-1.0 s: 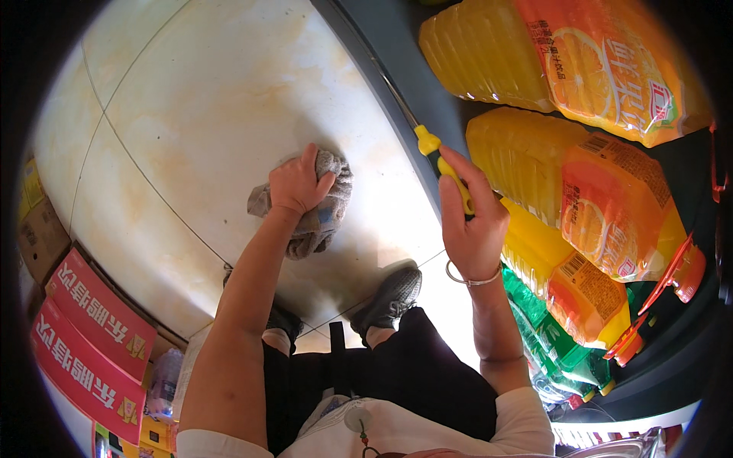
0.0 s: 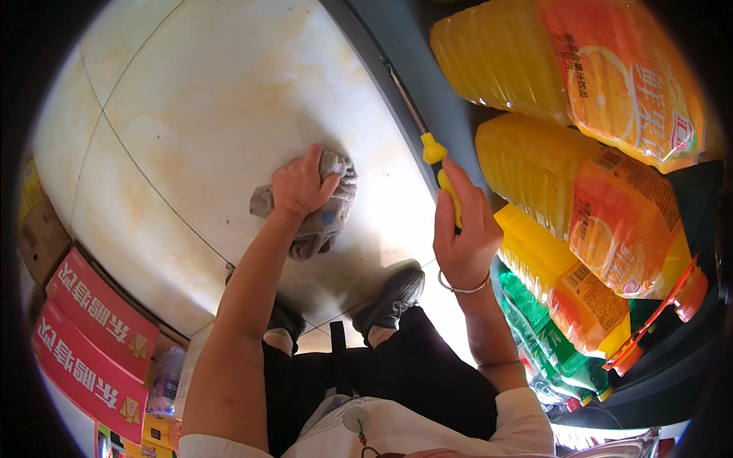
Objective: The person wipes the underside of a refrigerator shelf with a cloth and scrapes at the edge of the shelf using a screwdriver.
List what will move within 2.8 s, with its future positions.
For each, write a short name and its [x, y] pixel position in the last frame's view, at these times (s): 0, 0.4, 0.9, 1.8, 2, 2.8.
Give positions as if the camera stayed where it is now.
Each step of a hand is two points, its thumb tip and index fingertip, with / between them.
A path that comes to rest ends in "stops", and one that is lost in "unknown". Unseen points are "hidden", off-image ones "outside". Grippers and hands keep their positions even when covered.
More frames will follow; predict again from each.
yellow and black screwdriver: [433, 150] [440, 148] [428, 136] [440, 152] [443, 142] [438, 137]
right hand: [448, 194]/[451, 169] [455, 193]/[457, 166] [432, 181]/[449, 148] [438, 194]/[456, 163] [443, 189]/[460, 159] [446, 179]/[460, 148]

